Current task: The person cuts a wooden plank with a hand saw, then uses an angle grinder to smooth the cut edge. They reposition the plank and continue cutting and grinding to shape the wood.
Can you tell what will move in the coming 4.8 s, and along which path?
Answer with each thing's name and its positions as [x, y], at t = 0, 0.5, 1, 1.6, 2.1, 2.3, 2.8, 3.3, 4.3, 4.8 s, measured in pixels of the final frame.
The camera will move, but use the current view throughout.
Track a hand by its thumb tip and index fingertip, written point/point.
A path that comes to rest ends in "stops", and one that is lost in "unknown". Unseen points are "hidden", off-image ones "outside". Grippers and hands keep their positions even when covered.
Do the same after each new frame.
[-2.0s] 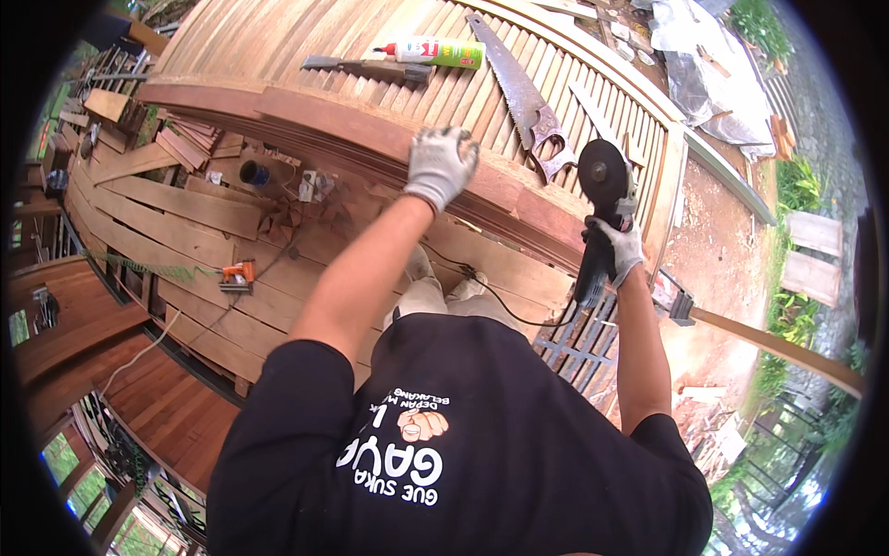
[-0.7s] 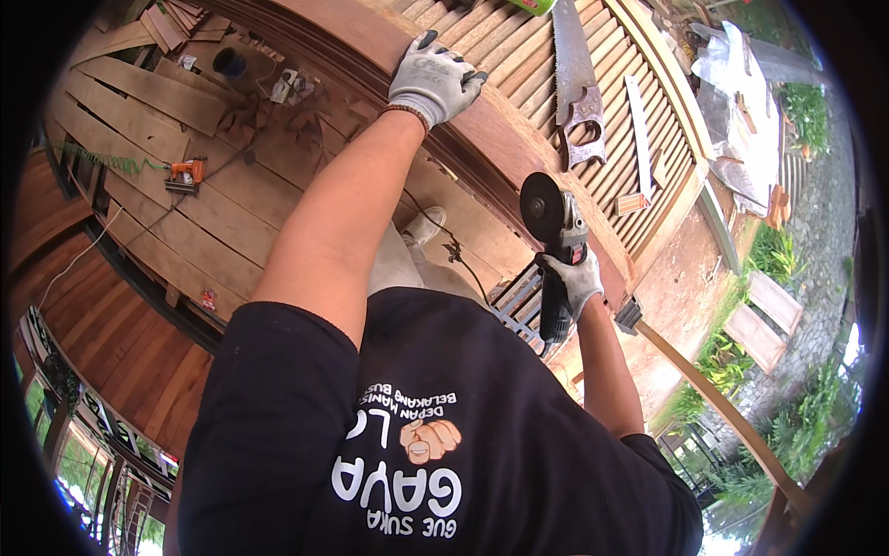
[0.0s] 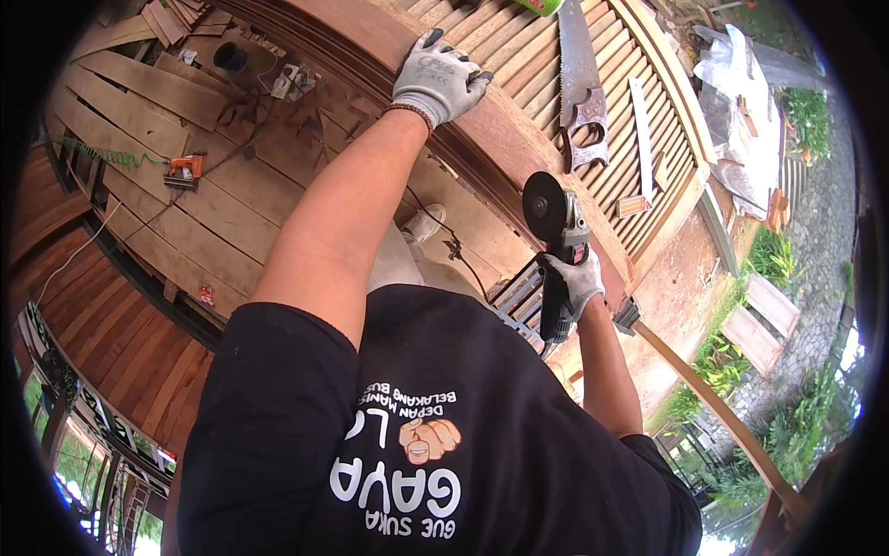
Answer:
black angle grinder: [561, 253] [561, 253] [560, 250] [560, 248] [562, 245] [561, 250] [561, 245] [561, 239] [562, 233] [562, 230]
right hand: [539, 257]/[556, 246] [540, 257]/[556, 246] [540, 254]/[557, 243] [538, 253]/[557, 242] [539, 250]/[555, 240] [540, 254]/[558, 242] [539, 249]/[556, 240] [537, 245]/[555, 233] [541, 237]/[556, 229] [541, 233]/[554, 227]

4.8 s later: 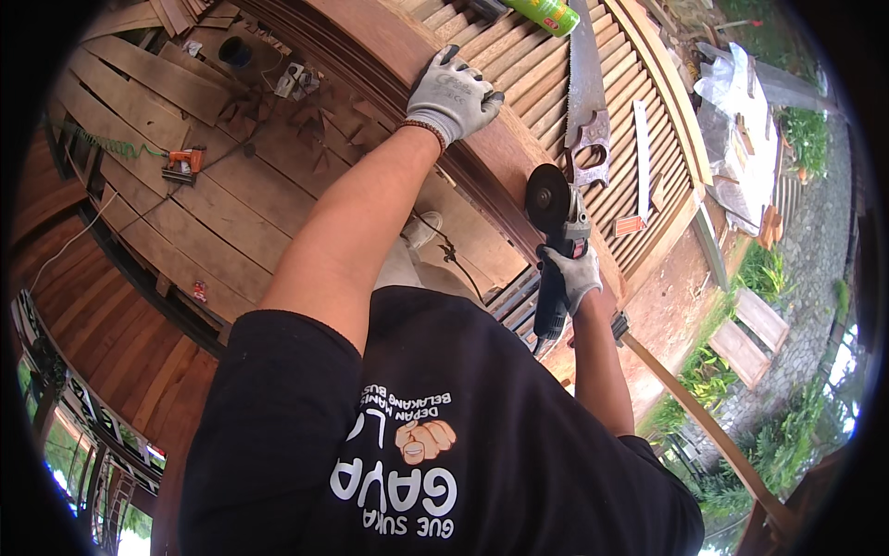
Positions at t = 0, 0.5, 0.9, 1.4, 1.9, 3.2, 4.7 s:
black angle grinder: [560, 247] [561, 239] [560, 247] [563, 233] [564, 221] [563, 235] [563, 237]
right hand: [539, 250]/[552, 244] [542, 243]/[552, 233] [541, 249]/[551, 243] [543, 234]/[553, 227] [544, 223]/[556, 214] [544, 239]/[555, 234] [544, 239]/[556, 234]

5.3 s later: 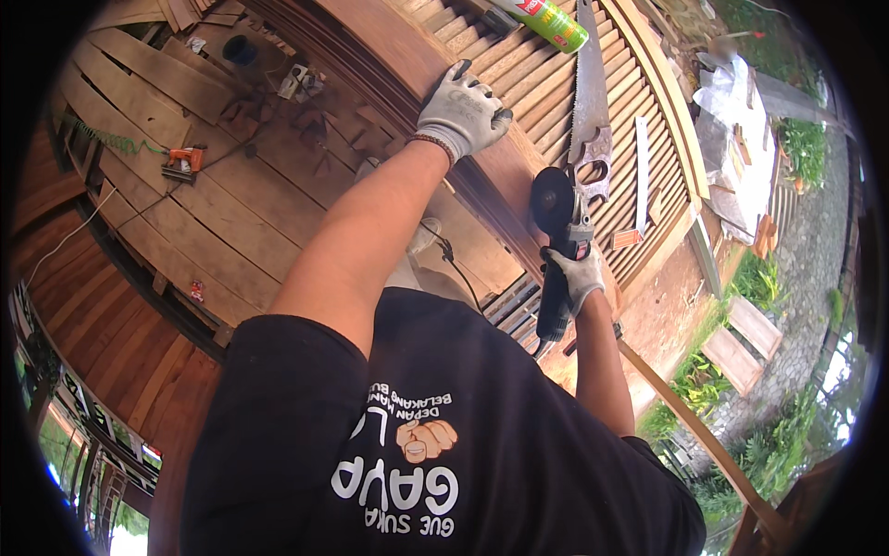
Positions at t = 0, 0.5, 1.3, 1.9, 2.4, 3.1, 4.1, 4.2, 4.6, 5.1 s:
black angle grinder: [563, 249] [558, 268] [568, 229] [562, 260] [566, 244] [566, 243] [569, 234] [570, 234] [566, 253] [558, 279]
right hand: [544, 249]/[555, 242] [540, 272]/[555, 261] [549, 233]/[560, 222] [546, 265]/[556, 256] [548, 250]/[560, 241] [550, 249]/[561, 237] [549, 239]/[561, 230] [549, 239]/[562, 230] [549, 259]/[559, 245] [540, 284]/[555, 272]

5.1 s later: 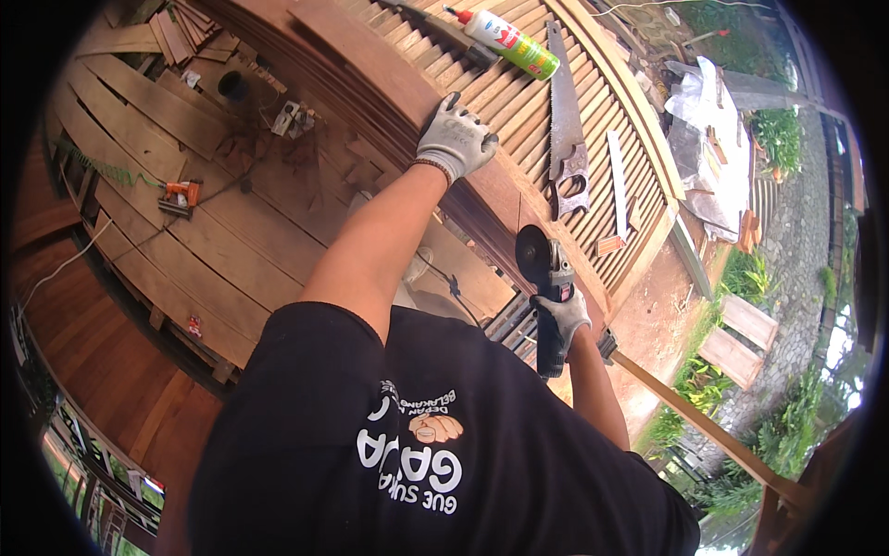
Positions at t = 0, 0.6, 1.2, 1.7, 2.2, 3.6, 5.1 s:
black angle grinder: [550, 293] [573, 356] [570, 329] [580, 317] [557, 340] [548, 329] [536, 333]
reddish-brown wooden plank: [420, 103] [415, 98] [391, 108] outside [420, 124] [406, 119] [399, 115]
left hand: [495, 137]/[476, 135] [416, 59]/[341, 75] [409, 69]/[340, 83] [443, 23]/outside [422, 154]/[462, 121] [413, 149]/[448, 112] [411, 151]/[454, 121]
right hand: [533, 299]/[546, 287] [567, 347]/[582, 344] [559, 324]/[573, 322] [574, 313]/[586, 311] [542, 332]/[555, 331] [532, 323]/[546, 322] [522, 327]/[535, 326]

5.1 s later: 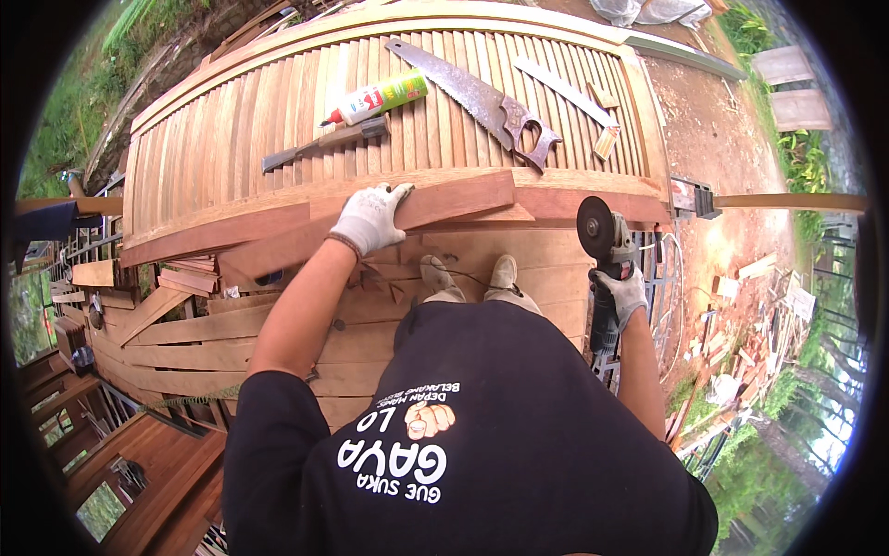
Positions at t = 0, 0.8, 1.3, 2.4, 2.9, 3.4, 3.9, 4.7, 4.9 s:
black angle grinder: [607, 267] [579, 232] [566, 227] [557, 223] [557, 223] [556, 224] [555, 220] stops
reddish-brown wooden plank: [369, 222] [438, 292] [452, 299] stops
left hand: [400, 235]/[405, 187] [468, 287]/[430, 261] [482, 287]/[445, 272] stops
right hand: [591, 272]/[602, 261] [564, 243]/[574, 227] [550, 240]/[559, 223] [542, 237]/[550, 221] [542, 238]/[550, 221] [541, 239]/[550, 221] [540, 235]/[549, 220] [533, 226]/[543, 212] [536, 228]/[546, 213]

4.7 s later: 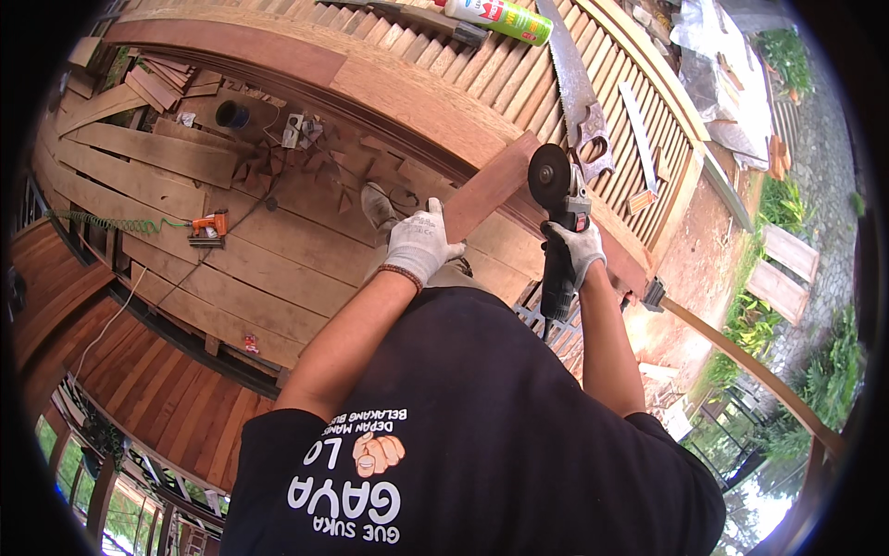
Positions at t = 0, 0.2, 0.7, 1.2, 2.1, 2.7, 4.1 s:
black angle grinder: [563, 222] [564, 228] [563, 215] [566, 206] [566, 187] [564, 215] [563, 226]
right hand: [543, 226]/[557, 219] [544, 229]/[558, 221] [546, 217]/[556, 213] [548, 207]/[556, 202] [550, 185]/[558, 182] [546, 217]/[556, 211] [545, 228]/[557, 220]

